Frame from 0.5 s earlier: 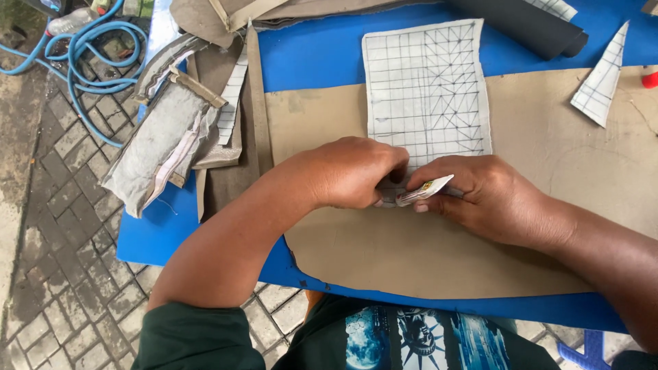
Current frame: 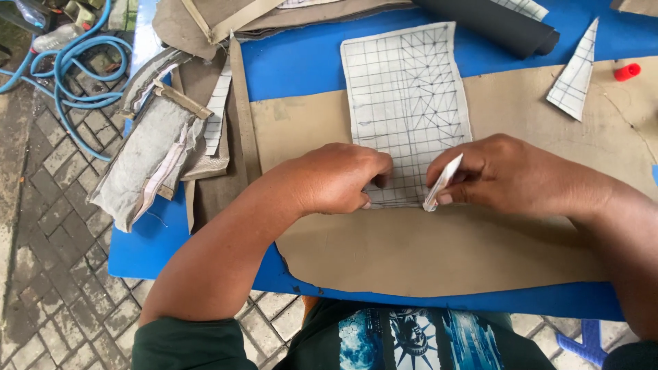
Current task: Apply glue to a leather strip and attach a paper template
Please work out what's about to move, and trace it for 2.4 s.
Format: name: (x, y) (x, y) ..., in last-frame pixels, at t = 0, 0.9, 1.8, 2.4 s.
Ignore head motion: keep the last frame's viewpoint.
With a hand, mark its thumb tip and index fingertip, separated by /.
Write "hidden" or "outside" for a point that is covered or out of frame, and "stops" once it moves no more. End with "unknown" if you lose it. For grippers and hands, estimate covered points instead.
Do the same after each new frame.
small white glue tube: (443, 182) (469, 150) (465, 147) (403, 163)
black leather piece with white grid-patterned backing: (407, 115) (403, 103) stops
left hand: (367, 205)/(379, 187) (368, 176)/(373, 182) (442, 258)/(431, 181) (449, 275)/(434, 186)
right hand: (438, 199)/(428, 193) (456, 172)/(453, 154) (453, 172)/(458, 136) (400, 176)/(386, 153)

